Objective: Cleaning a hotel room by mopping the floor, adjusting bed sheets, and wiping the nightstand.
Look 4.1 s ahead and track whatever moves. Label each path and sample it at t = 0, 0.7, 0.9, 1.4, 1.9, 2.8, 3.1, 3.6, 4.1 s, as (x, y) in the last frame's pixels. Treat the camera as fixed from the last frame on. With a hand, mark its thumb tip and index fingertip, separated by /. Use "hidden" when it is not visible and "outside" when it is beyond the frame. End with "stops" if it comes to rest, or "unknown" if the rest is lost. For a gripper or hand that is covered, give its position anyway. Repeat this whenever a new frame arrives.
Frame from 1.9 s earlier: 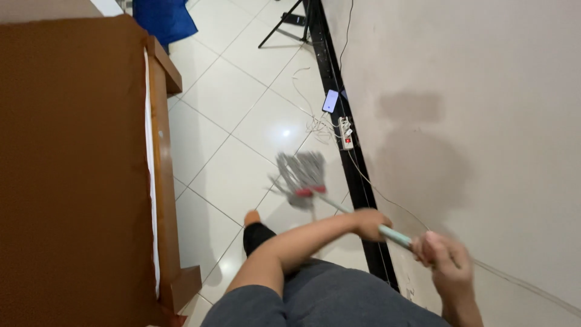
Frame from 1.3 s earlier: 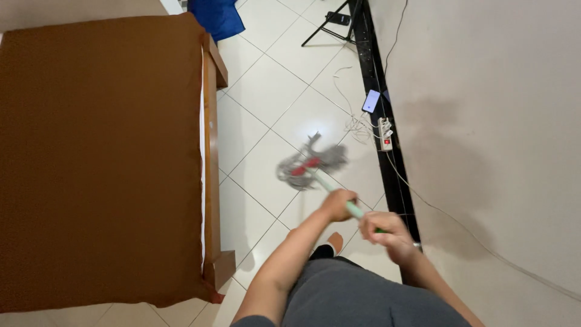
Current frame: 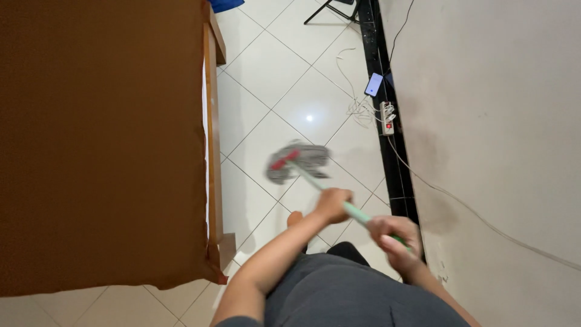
string mop with green handle: (304, 174) (380, 225) (423, 239) (286, 241) (348, 261) (249, 269) (271, 282) (254, 235) (352, 315)
left hand: (353, 209)/(349, 205) (426, 246)/(420, 244) (437, 256)/(442, 252) (338, 253)/(334, 250) (411, 269)/(414, 264) (290, 274)/(291, 268) (329, 281)/(329, 277) (295, 265)/(296, 257) outside
right hand: (385, 238)/(391, 247) (464, 272)/(459, 291) (428, 283)/(432, 293) (377, 308)/(387, 311) (465, 300)/(473, 320) outside outside outside outside

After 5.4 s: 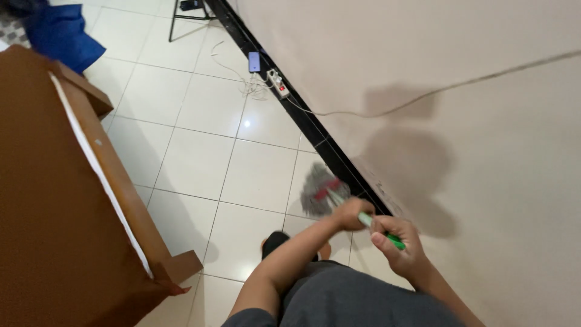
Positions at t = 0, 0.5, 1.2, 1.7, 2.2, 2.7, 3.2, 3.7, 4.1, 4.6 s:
string mop with green handle: (334, 197) (330, 152) (338, 125) (353, 157) (296, 129) (412, 244) (334, 202) (315, 223) (283, 262) (251, 310)
left hand: (372, 224)/(370, 218) (373, 204)/(376, 201) (367, 179)/(366, 177) (391, 194)/(392, 191) (335, 176)/(335, 167) (462, 284)/(460, 279) (374, 229)/(369, 223) (377, 237)/(377, 232) (341, 266)/(340, 261) (325, 319)/(321, 309)
right hand: (374, 235)/(384, 245) (417, 208)/(402, 214) (392, 164)/(397, 179) (394, 147)/(396, 169) (360, 180)/(364, 191) (503, 268)/(509, 290) (412, 265)/(420, 265) (427, 251)/(425, 261) (373, 303)/(379, 311) outside

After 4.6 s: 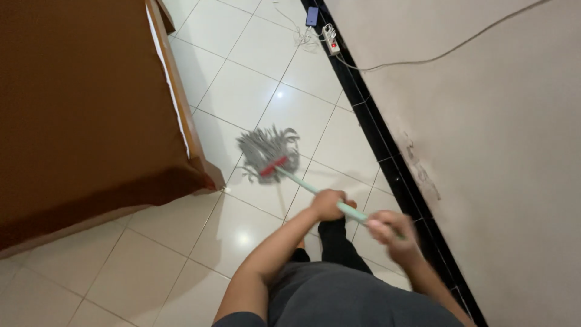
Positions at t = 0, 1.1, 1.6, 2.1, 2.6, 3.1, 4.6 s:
string mop with green handle: (290, 175) (350, 237) (380, 272) (300, 278) (369, 314) outside (372, 287)
left hand: (348, 211)/(345, 204) (423, 275)/(422, 267) (436, 286)/(432, 279) (365, 282)/(361, 279) (433, 309)/(426, 306) (275, 318)/(269, 313) (409, 307)/(408, 298)
right hand: (377, 222)/(372, 231) (486, 296)/(475, 310) outside (422, 318)/(416, 326) outside outside outside

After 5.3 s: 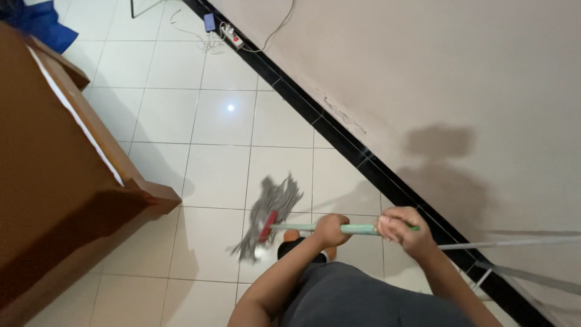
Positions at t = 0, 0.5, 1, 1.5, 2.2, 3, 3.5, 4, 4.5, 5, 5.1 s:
string mop with green handle: (287, 226) (361, 167) (295, 241) (336, 219) (186, 254) (196, 233) (175, 238) (174, 191) (130, 256) (127, 133) (134, 130)
left hand: (352, 230)/(349, 229) (394, 218)/(393, 211) (359, 259)/(353, 257) (370, 276)/(367, 269) (273, 261)/(267, 258) (260, 240)/(257, 240) (252, 236)/(247, 234) (234, 207)/(230, 207) (206, 217)/(204, 219) (196, 143)/(192, 141) (207, 144)/(204, 140)
right hand: (384, 224)/(395, 239) (416, 234)/(415, 246) (407, 241)/(408, 266) (369, 309)/outside (297, 252)/(292, 268) (238, 260)/(252, 270) (238, 230)/(242, 251) (192, 242)/(208, 247) (173, 180)/(183, 192) (161, 130)/(174, 133) (182, 127)/(192, 131)

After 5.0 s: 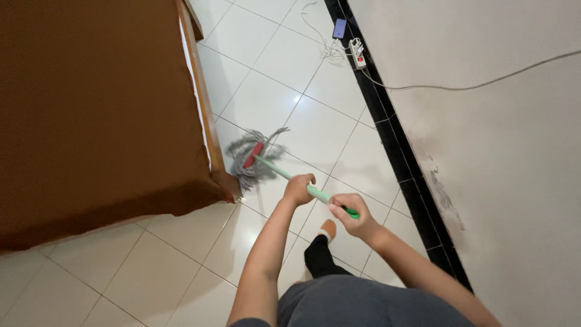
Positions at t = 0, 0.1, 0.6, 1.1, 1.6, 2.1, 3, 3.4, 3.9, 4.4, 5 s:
string mop with green handle: (271, 165) (275, 162) (332, 183) (315, 160) (420, 162) (395, 170) (483, 259) outside (464, 314) outside outside
left hand: (317, 190)/(313, 185) (325, 193)/(323, 187) (378, 211)/(374, 209) (352, 209)/(353, 203) (394, 220)/(401, 217) (380, 243)/(379, 240) (417, 292)/(422, 291) outside outside outside outside
right hand: (331, 207)/(342, 215) (350, 209)/(358, 219) (414, 207)/(419, 222) (402, 220)/(394, 222) (423, 233)/(422, 243) (439, 288)/(426, 283) (466, 324)/outside outside outside outside outside

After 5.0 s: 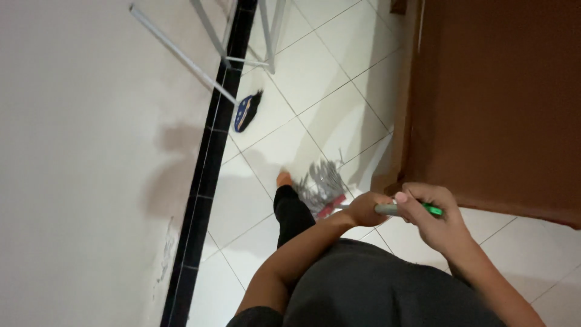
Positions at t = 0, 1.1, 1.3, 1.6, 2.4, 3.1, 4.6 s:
string mop with green handle: (340, 206) (344, 64) (356, 38) (371, 29) (431, 23) outside outside
left hand: (388, 217)/(389, 213) (384, 102)/(382, 100) (395, 80)/(396, 78) (413, 74)/(413, 72) (480, 60)/(477, 60) outside outside
right hand: (398, 195)/(404, 218) (404, 18)/(406, 46) (433, 6)/(428, 33) outside/(495, 30) outside outside outside

